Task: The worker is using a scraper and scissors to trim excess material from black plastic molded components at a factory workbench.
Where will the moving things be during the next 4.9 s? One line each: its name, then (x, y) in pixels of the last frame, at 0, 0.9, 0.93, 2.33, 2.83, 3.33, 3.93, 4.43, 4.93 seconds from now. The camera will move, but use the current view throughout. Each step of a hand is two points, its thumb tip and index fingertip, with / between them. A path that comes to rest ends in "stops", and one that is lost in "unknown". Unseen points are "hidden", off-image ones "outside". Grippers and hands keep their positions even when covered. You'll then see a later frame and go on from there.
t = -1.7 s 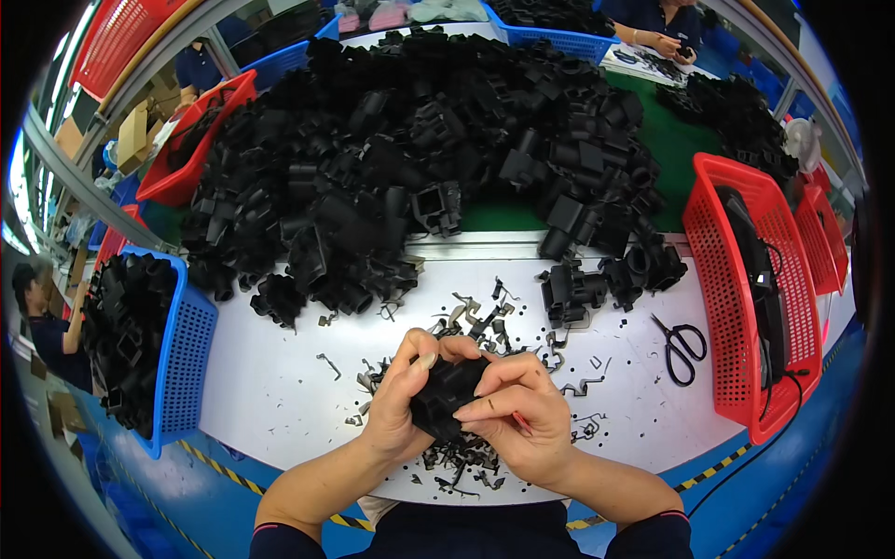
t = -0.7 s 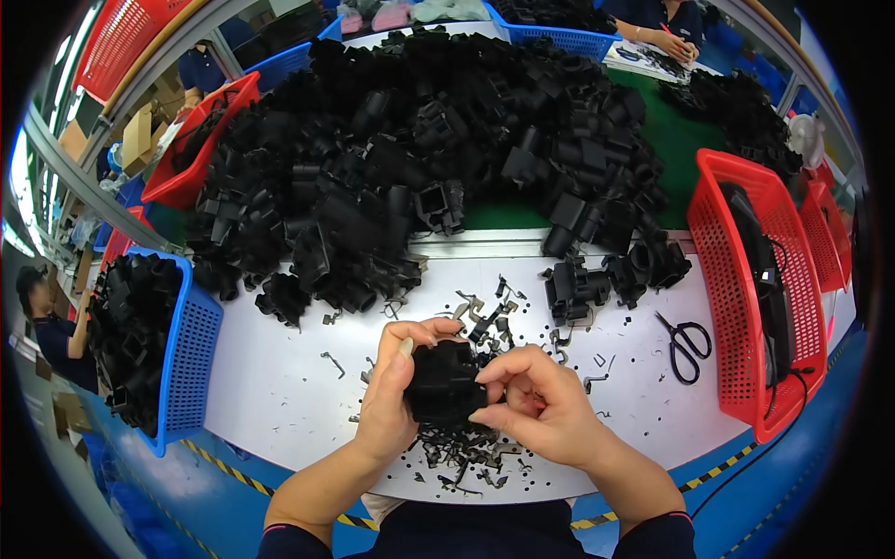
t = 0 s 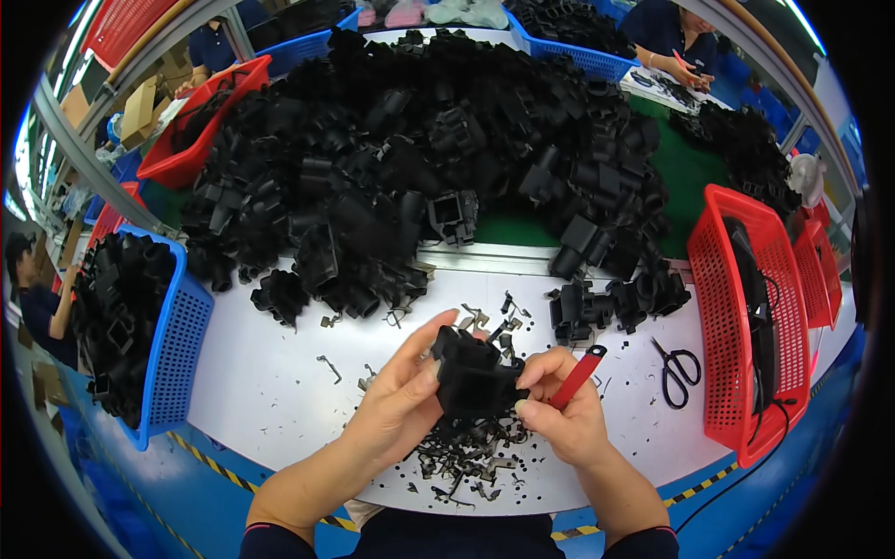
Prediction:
black plastic molded housing: (475, 377) (395, 362) (396, 361) (446, 381) (469, 402) (482, 413) (483, 405) (463, 370) (464, 374)
red scraper: (576, 379) (602, 406) (604, 402) (565, 479) (633, 376) (617, 408) (605, 396) (580, 415) (581, 435)
left hand: (436, 364)/(458, 319) (345, 331)/(412, 299) (345, 329)/(412, 298) (411, 352)/(457, 319) (440, 385)/(481, 348) (464, 402)/(491, 356) (468, 382)/(496, 354) (442, 348)/(457, 321) (444, 348)/(448, 343)
right hand: (516, 404)/(519, 380) (546, 410)/(535, 396) (550, 412)/(536, 396) (509, 417)/(503, 403) (567, 368)/(556, 351) (522, 405)/(516, 384) (530, 373)/(520, 360) (503, 418)/(489, 403) (489, 422)/(482, 405)

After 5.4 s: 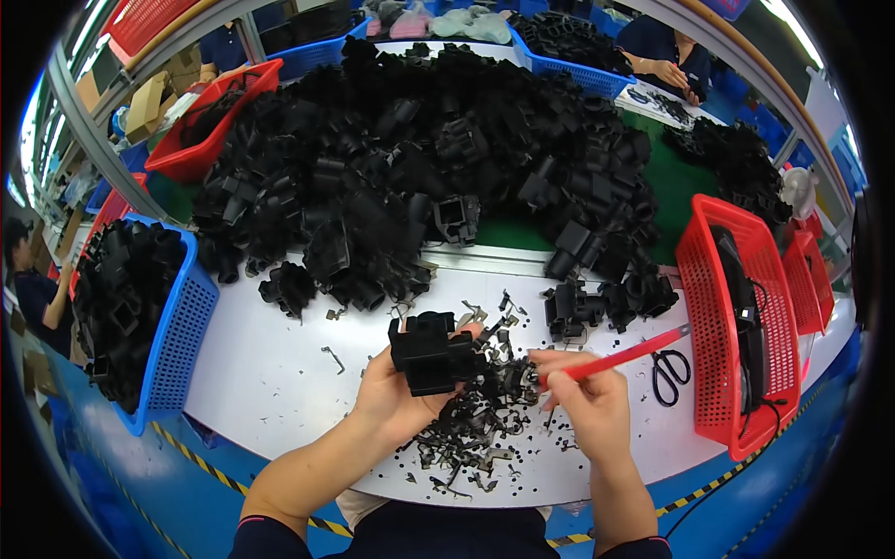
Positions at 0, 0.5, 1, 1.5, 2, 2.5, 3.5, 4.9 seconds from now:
black plastic molded housing: (435, 355) (412, 358) (447, 378) (450, 400) (446, 466) (420, 467) (429, 474) (432, 475)
red scraper: (615, 358) (621, 410) stops
black scissors: (667, 370) (667, 370) (663, 367) (550, 451) (506, 478) (537, 475) (546, 487) (540, 480)
left hand: (403, 323)/(454, 319) (402, 339)/(449, 326) (402, 354)/(453, 344) (415, 403)/(432, 374) (471, 505)/(471, 428) (465, 492)/(422, 433) (473, 495)/(433, 444) (478, 499)/(434, 447)
right hand: (554, 374)/(544, 370) (627, 444)/(626, 427) (679, 394)/(679, 358) (538, 453)/(559, 408) (493, 478)/(489, 429) (545, 473)/(518, 455) (551, 489)/(521, 464) (536, 483)/(508, 463)

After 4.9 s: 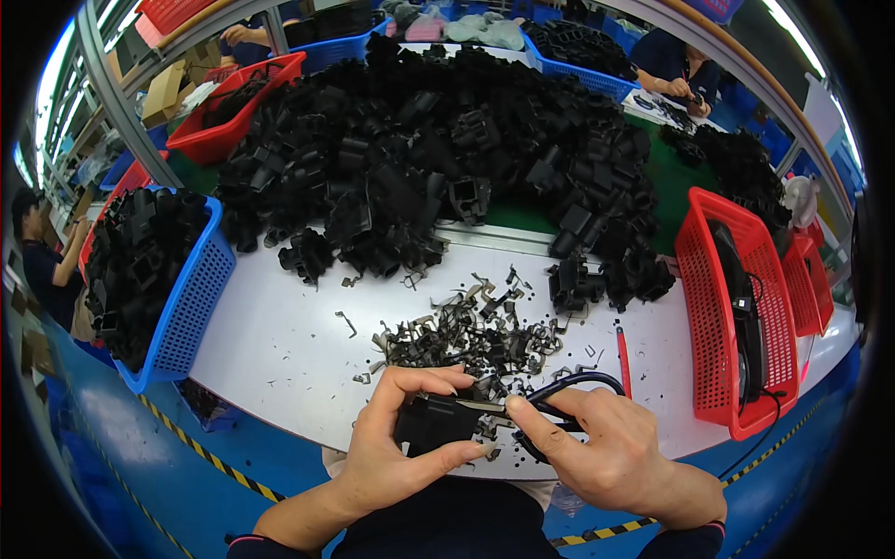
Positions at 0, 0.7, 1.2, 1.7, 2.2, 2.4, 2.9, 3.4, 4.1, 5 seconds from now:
black plastic molded housing: (439, 422) (441, 424) (443, 425) (443, 425) (440, 399) (454, 396) (476, 420) (503, 406) (471, 383) (451, 408)
black scissors: (548, 411) (541, 408) (539, 408) (534, 407) (585, 413) (593, 405) (544, 406) (572, 379) (597, 409) (526, 385)
right hand: (541, 437)/(515, 405) (535, 437)/(506, 402) (535, 437)/(503, 405) (530, 434)/(495, 403) (598, 424)/(599, 402) (585, 420)/(591, 390) (512, 423)/(532, 369) (535, 388)/(567, 355) (603, 415)/(600, 391) (500, 419)/(513, 346)

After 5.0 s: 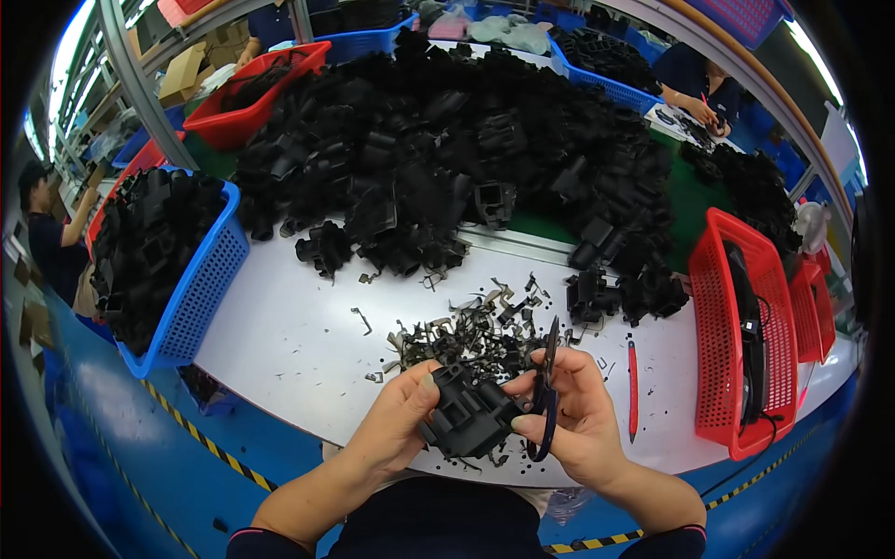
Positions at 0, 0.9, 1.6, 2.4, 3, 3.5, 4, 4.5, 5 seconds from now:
black plastic molded housing: (468, 414) (469, 401) (492, 394) (474, 435) (485, 464) (487, 472) (481, 455) (478, 442) (460, 448)
black scissors: (544, 394) (527, 385) (548, 379) (518, 431) (500, 425) (501, 434) (475, 421) (512, 418) (529, 412)
left hand: (434, 376)/(459, 375) (432, 357)/(441, 385) (444, 363)/(457, 389) (446, 454)/(453, 411) (434, 478)/(441, 482) (438, 485)/(449, 491) (462, 493)/(458, 484) (468, 489)/(475, 480) (459, 493)/(469, 482)
right hand: (517, 427)/(534, 355) (511, 398)/(513, 356) (528, 383)/(533, 345) (486, 459)/(524, 395) (502, 438)/(491, 403) (502, 452)/(486, 416) (491, 449)/(468, 400) (493, 433)/(495, 383) (517, 440)/(511, 385)

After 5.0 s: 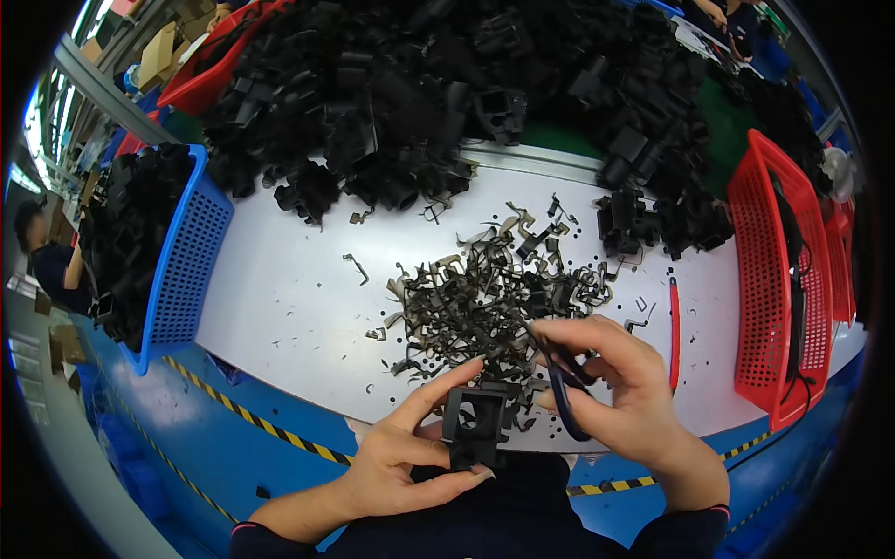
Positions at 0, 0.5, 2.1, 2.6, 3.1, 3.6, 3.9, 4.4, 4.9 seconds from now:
black scissors: (558, 380) (559, 435) (569, 421) (563, 422) (564, 429) (559, 433) stops
left hand: (474, 477)/(486, 465) (476, 477)/(485, 461) (483, 479)/(479, 465) (487, 474)/(488, 458) (491, 477)/(499, 456) (489, 474)/(502, 453) (489, 472)/(500, 450) stops
right hand: (543, 415)/(534, 346) (581, 459)/(532, 443) (590, 474)/(539, 438) (588, 471)/(534, 433) (583, 456)/(540, 435) (569, 458)/(535, 436) (567, 460)/(532, 437) (572, 466)/(537, 441) (579, 460)/(539, 438)

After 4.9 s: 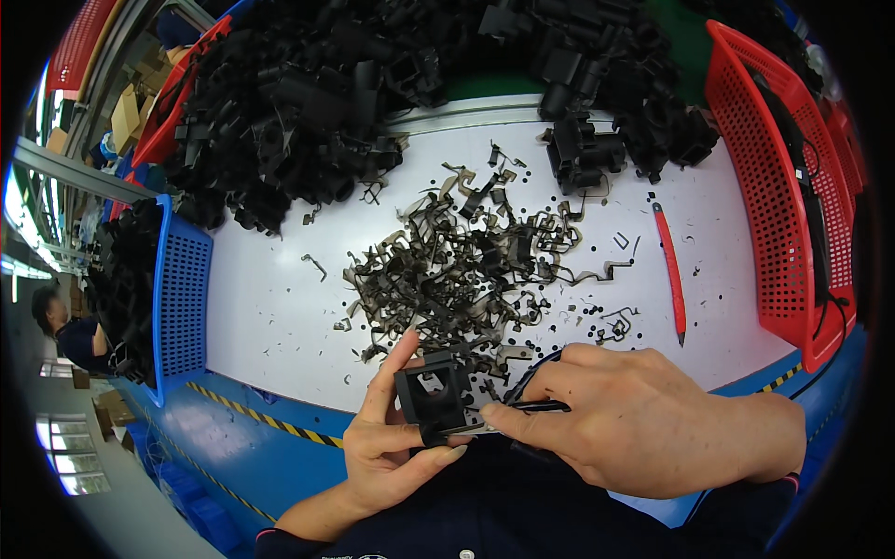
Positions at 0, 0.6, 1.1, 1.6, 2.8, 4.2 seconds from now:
black plastic molded housing: (432, 397) (421, 394) (414, 395) (409, 396) (391, 396) (352, 395)
black scissors: (520, 411) (505, 412) (496, 415) (500, 419) (467, 420) (484, 468)
left hand: (459, 454)/(463, 428) (453, 446)/(456, 427) (450, 449)/(448, 425) (440, 450)/(441, 428) (416, 457)/(432, 427) (404, 432)/(397, 407)
right hand: (553, 439)/(498, 416) (540, 440)/(481, 414) (531, 450)/(471, 419) (517, 465)/(477, 426) (482, 471)/(476, 440) (468, 467)/(436, 458)

